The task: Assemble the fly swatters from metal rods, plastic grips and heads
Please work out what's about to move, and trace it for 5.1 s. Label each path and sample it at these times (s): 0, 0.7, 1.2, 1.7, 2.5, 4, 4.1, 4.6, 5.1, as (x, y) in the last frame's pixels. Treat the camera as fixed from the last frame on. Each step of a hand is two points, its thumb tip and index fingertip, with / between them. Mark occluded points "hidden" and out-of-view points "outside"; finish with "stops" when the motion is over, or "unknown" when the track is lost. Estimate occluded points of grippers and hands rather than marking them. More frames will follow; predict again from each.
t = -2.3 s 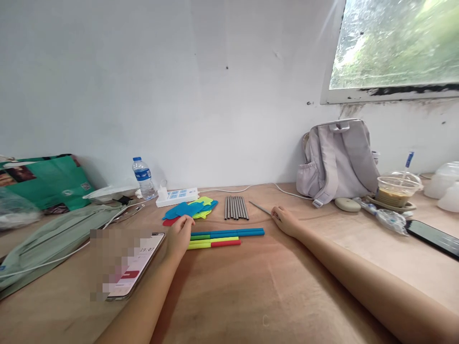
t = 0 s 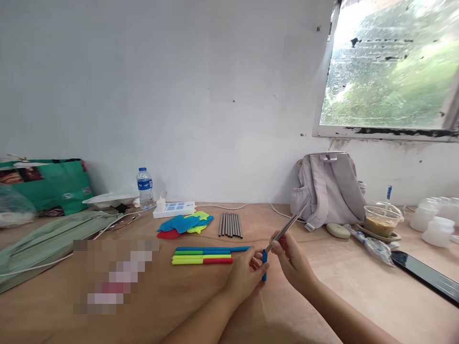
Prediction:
metal rod: (285, 228) (270, 231) (283, 234) (306, 233) (285, 238) (276, 253) (276, 254) (278, 257) (278, 259)
blue plastic grip: (265, 265) (265, 266) (270, 269) (290, 263) (290, 263) (315, 253) (314, 253) (312, 256) (308, 258)
blue swatter head: (183, 224) (183, 224) (182, 221) (183, 222) (220, 230) (237, 252) (239, 254) (242, 259) (245, 261)
left hand: (268, 264)/(267, 254) (261, 270)/(264, 254) (180, 236)/(189, 234) (180, 237)/(187, 233) (219, 224)/(208, 217) (241, 245)/(228, 224) (244, 248)/(231, 227) (248, 252)/(235, 235) (250, 255)/(237, 238)
right hand: (275, 243)/(272, 242) (268, 253)/(264, 256) (279, 250)/(271, 255) (304, 236)/(299, 239) (286, 247)/(278, 242) (279, 254)/(270, 251) (278, 256)/(269, 253) (275, 259)/(272, 259) (272, 261)/(276, 265)

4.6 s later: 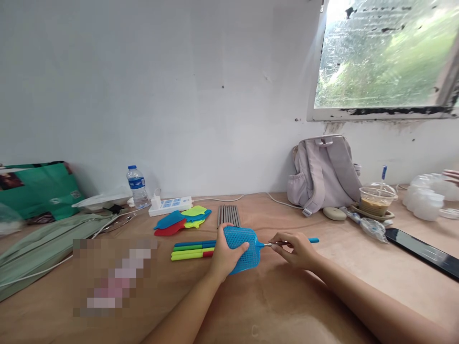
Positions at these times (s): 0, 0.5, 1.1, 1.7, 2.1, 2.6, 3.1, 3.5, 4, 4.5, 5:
metal rod: (277, 244) (277, 246) (279, 245) (282, 246) (277, 244) (258, 232) (272, 212) (300, 225) (305, 228) stops
blue plastic grip: (310, 241) (306, 243) (312, 242) (316, 243) (308, 241) (286, 233) (293, 224) (314, 234) (329, 248) stops
blue swatter head: (241, 249) (244, 251) (247, 250) (247, 249) (243, 245) (221, 233) (243, 197) (278, 211) (285, 211) stops
left hand: (247, 242)/(233, 227) (249, 244)/(235, 229) (252, 245)/(238, 228) (250, 244)/(236, 228) (247, 242)/(235, 224) (224, 227)/(212, 215) (200, 219)/(201, 218) (197, 221)/(196, 222) (179, 223)/(180, 225) (206, 234)/(206, 236) (214, 238)/(219, 238)
right hand: (274, 247)/(271, 246) (271, 249)/(275, 252) (272, 253)/(277, 250) (279, 256)/(269, 246) (280, 254)/(268, 244) (287, 237)/(280, 235) (288, 225)/(284, 222) (315, 235)/(314, 238) (322, 240)/(320, 239) (278, 240)/(265, 234) (247, 240)/(242, 237)

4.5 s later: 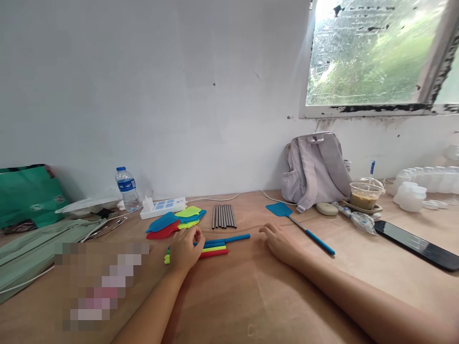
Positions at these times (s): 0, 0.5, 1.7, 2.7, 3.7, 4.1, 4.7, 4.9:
metal rod: (233, 216) (233, 216) (233, 216) (250, 219) (256, 227) (265, 210) (277, 207) (275, 205)
blue plastic grip: (237, 238) (235, 238) (238, 222) (252, 230) (252, 240) (251, 239) (257, 241) (256, 243)
left hand: (200, 236)/(200, 238) (208, 240)/(214, 239) (214, 242)/(220, 244) (230, 248)/(237, 245) (242, 240)/(240, 248) (250, 250)/(252, 243) (254, 257)/(256, 248) (253, 258)/(257, 250)
right hand: (273, 238)/(260, 232) (242, 239)/(237, 237) (238, 228)/(236, 222) (252, 233)/(251, 229) (262, 230)/(262, 234) (265, 222)/(263, 221) (267, 223)/(268, 222) (267, 225)/(267, 223)

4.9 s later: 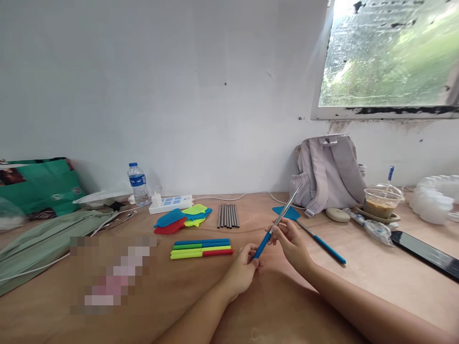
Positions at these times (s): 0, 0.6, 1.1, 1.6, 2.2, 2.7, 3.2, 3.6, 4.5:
metal rod: (286, 207) (284, 211) (270, 224) (260, 221) (280, 217) (274, 225) (276, 220) (277, 219) (280, 217)
blue plastic grip: (263, 245) (264, 247) (259, 254) (258, 253) (274, 253) stops
blue swatter head: (170, 219) (170, 219) (170, 219) (170, 219) (170, 219) (174, 216) (174, 216) (174, 216) (180, 220)
left hand: (258, 260)/(263, 252) (262, 264)/(265, 253) (269, 270)/(270, 246) (267, 264)/(264, 249) (184, 222)/(184, 212) (177, 226)/(172, 214) (176, 225)/(172, 214) (174, 229)/(172, 216) (177, 229)/(181, 217)
right hand: (275, 227)/(275, 225) (273, 229)/(273, 230) (264, 247)/(256, 258) (257, 255)/(252, 254) (271, 237)/(271, 242) (272, 240)/(266, 251) (272, 237)/(268, 249) (273, 235)/(270, 247) (274, 233)/(271, 245)

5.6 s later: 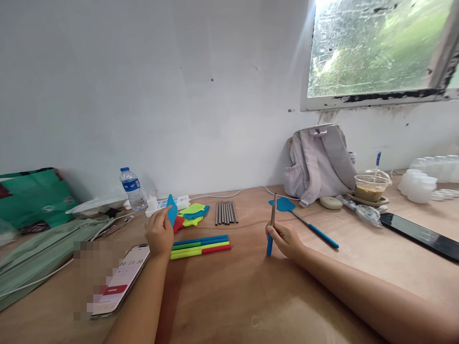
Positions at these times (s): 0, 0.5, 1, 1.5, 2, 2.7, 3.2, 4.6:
metal rod: (274, 210) (273, 212) (271, 218) (248, 230) (245, 228) (244, 230) (246, 227) (249, 231)
blue swatter head: (171, 209) (198, 212) (197, 206) (204, 205) (211, 209) stops
left hand: (167, 214)/(172, 206) (186, 219)/(184, 215) (188, 219)/(187, 218) (208, 216)/(204, 209) (217, 223)/(212, 218) (217, 224)/(212, 222) (220, 224)/(216, 224) (230, 226)/(218, 231)
right hand: (268, 229)/(270, 238) (267, 230)/(269, 240) (266, 233)/(267, 243) (259, 244)/(252, 236) (259, 242)/(247, 225) (258, 242)/(245, 227) (260, 240)/(248, 224) (261, 250)/(252, 232)

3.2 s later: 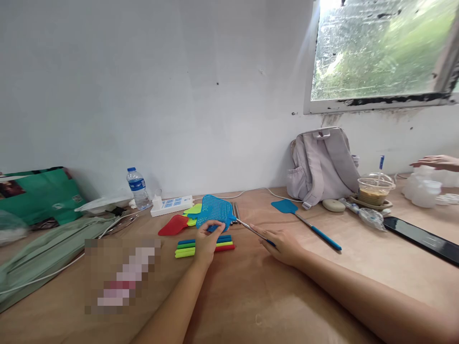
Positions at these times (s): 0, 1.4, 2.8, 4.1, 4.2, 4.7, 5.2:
metal rod: (249, 227) (252, 232) (266, 231) (268, 232) (268, 232) (264, 238) (264, 218)
blue plastic grip: (273, 245) (275, 245) (296, 229) (306, 223) (306, 225) (302, 231) (287, 223)
blue swatter head: (216, 212) (218, 212) (230, 240) (231, 241) (230, 241) (226, 244) (231, 212)
left hand: (224, 224)/(220, 224) (234, 226)/(222, 230) (238, 235)/(234, 227) (240, 237)/(235, 229) (239, 237)/(234, 228) (235, 241)/(230, 232) (206, 221)/(216, 220)
right hand: (263, 241)/(251, 225) (264, 250)/(255, 233) (276, 231)/(271, 229) (270, 233)/(271, 231) (270, 233)/(271, 232) (269, 243)/(266, 238) (280, 225)/(275, 223)

